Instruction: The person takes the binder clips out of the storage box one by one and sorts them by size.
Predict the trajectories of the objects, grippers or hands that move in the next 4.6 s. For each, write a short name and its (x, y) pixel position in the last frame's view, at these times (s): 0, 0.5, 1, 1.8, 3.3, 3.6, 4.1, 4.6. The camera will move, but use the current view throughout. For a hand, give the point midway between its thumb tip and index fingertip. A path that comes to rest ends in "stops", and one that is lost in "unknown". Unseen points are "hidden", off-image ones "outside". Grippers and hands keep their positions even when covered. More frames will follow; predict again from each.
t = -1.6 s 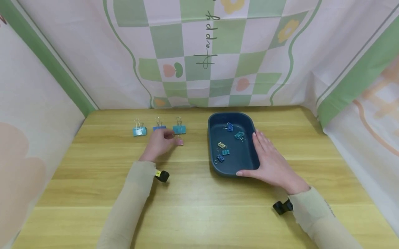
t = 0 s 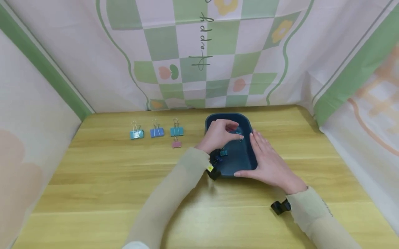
medium teal binder clip: (238, 133) (238, 133) (240, 140) (239, 141) (245, 145) (245, 146) (243, 139) (214, 114)
left hand: (249, 131) (252, 130) (251, 134) (246, 132) (252, 143) (254, 143) (251, 137) (221, 111)

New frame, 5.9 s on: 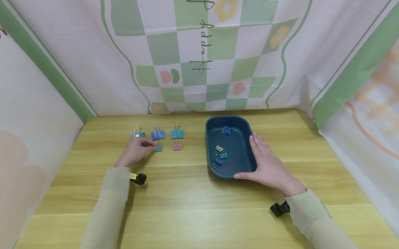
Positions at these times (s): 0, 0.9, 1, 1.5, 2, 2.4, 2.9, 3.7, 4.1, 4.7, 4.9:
medium blue binder clip: (227, 130) (227, 130) (227, 130) (227, 130) (227, 130) (227, 130) (227, 130) (231, 133) (233, 144) (235, 147) (235, 148)
left hand: (165, 147) (172, 131) (177, 129) (205, 127) (228, 129) (234, 128) (237, 125) (240, 129) (245, 139) (244, 148) (245, 148)

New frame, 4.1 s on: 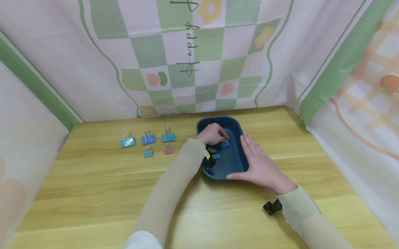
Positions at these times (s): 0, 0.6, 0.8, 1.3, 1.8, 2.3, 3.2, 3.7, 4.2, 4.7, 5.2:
medium blue binder clip: (224, 144) (226, 147) (226, 148) (231, 141) (211, 132) (161, 140) (126, 157) stops
left hand: (236, 139) (235, 147) (236, 148) (240, 142) (222, 133) (175, 141) (139, 159) (137, 158) (148, 140) (176, 144) (199, 152)

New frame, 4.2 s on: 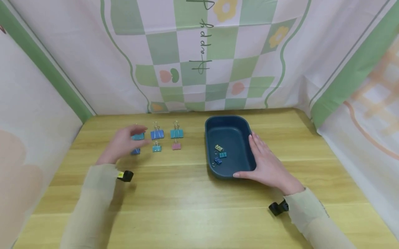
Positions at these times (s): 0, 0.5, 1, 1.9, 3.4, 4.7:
small blue binder clip: (218, 160) (218, 160) (218, 160) hidden (223, 159) (180, 148)
left hand: (158, 136) (186, 140) (208, 149) (231, 155) (233, 156) (191, 144)

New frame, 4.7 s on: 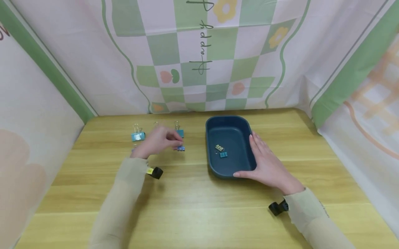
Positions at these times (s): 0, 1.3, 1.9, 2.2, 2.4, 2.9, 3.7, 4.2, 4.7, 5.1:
small blue binder clip: (181, 148) (178, 164) stops
small teal binder clip: (223, 154) (223, 154) (223, 154) (223, 154) (223, 154) (223, 154) (225, 154) (226, 157) (228, 159) (229, 161)
left hand: (191, 144) (189, 146) (218, 143) (227, 146) (230, 148) (230, 147) (234, 151) (235, 153) (236, 158) (237, 161)

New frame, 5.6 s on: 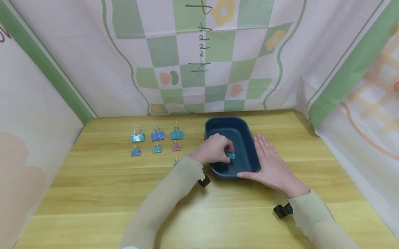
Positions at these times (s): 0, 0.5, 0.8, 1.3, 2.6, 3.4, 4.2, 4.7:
small teal binder clip: (231, 156) (202, 141) (176, 147) (159, 163) hidden hidden (157, 166) (157, 166)
left hand: (239, 157) (209, 143) (185, 149) (166, 165) (189, 152) (219, 151) (234, 154) (234, 154)

